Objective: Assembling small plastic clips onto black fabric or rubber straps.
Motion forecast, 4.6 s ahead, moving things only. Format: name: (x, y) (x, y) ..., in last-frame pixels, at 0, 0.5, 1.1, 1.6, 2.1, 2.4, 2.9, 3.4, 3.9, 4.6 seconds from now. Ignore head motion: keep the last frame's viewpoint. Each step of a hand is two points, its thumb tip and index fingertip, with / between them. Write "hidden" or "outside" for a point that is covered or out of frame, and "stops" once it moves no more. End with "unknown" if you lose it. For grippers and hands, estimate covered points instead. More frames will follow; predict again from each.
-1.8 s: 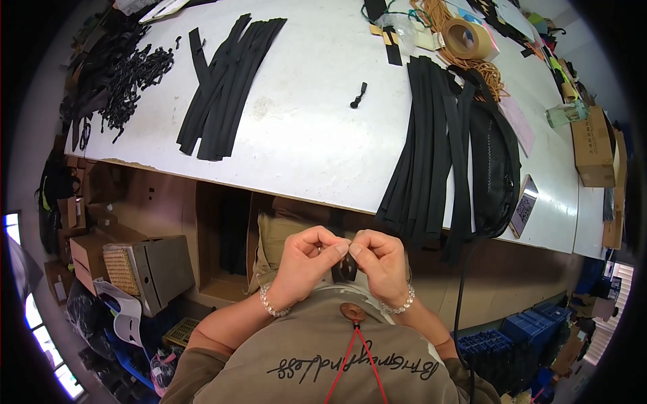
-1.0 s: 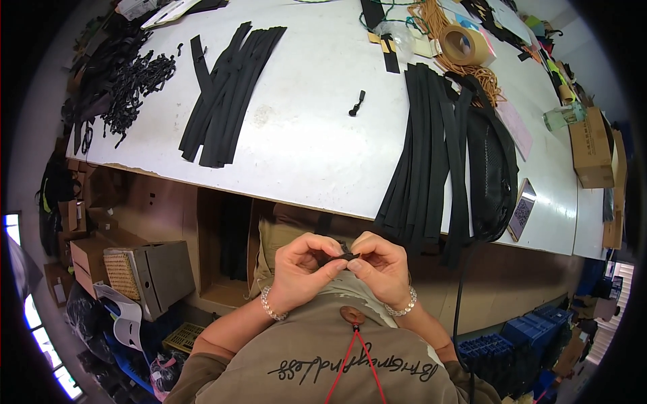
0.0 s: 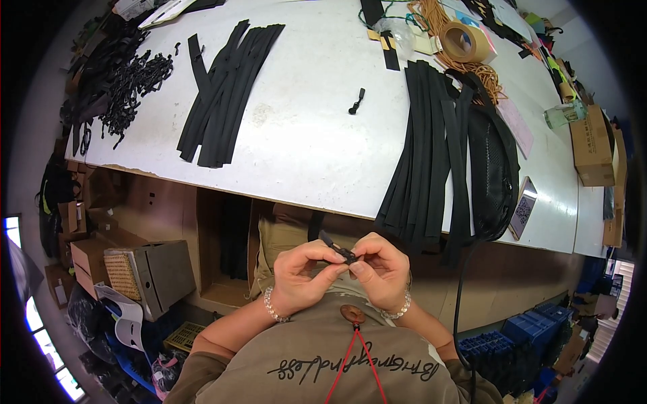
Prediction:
black zipper tape strip: (342, 262) (345, 265) (348, 261) (342, 250) (340, 244) (339, 234) (351, 267) (351, 267) (355, 261) (351, 270)
black zipper slider with pull tab: (337, 248) (336, 250) (338, 246) (333, 235) (338, 238) (341, 226) (349, 229) (356, 231) (364, 234) (355, 238)
left hand: (343, 267)/(338, 258) (341, 269)/(335, 263) (343, 267)/(339, 258) (344, 258)/(333, 247) (337, 250)/(332, 230) (338, 245)/(335, 226) (344, 254)/(340, 242) (346, 257)/(342, 246) (352, 263)/(349, 253) (346, 256)/(346, 247)
right hand: (352, 265)/(356, 255) (351, 271)/(358, 259) (351, 268)/(355, 253) (356, 250)/(353, 240) (354, 252)/(355, 249) (357, 246)/(352, 238) (351, 254)/(348, 241) (356, 252)/(353, 243) (374, 238)/(367, 230) (368, 246)/(364, 237)

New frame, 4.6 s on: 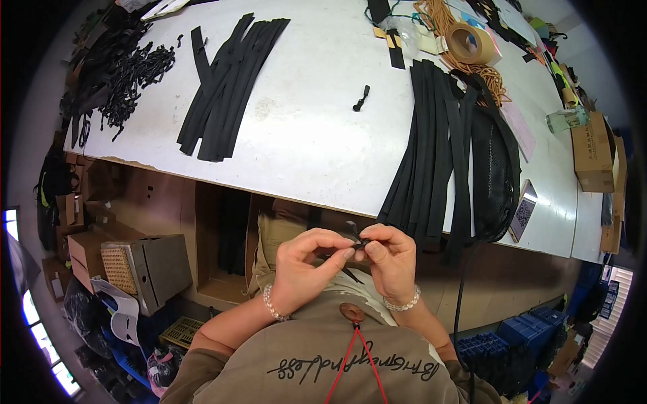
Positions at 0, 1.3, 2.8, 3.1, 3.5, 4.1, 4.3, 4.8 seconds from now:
black zipper tape strip: (352, 269) (352, 270) (339, 261) (341, 265) (342, 272) (343, 260) (354, 235) (357, 228)
black zipper slider with pull tab: (357, 236) (357, 247) (350, 250) (353, 258) (358, 250) (363, 237) (356, 209) (359, 196)
left hand: (347, 254)/(347, 245) (348, 256)/(349, 247) (347, 264)/(344, 261) (347, 269)/(348, 263) (346, 270)/(348, 264) (352, 256)/(353, 251) (352, 230)/(350, 222) (354, 205)/(361, 186)
right hand: (370, 245)/(366, 235) (362, 251)/(360, 243) (362, 261)/(363, 252) (360, 268)/(360, 257) (357, 273)/(360, 262) (361, 262)/(365, 249) (373, 249)/(376, 226) (378, 209)/(374, 220)

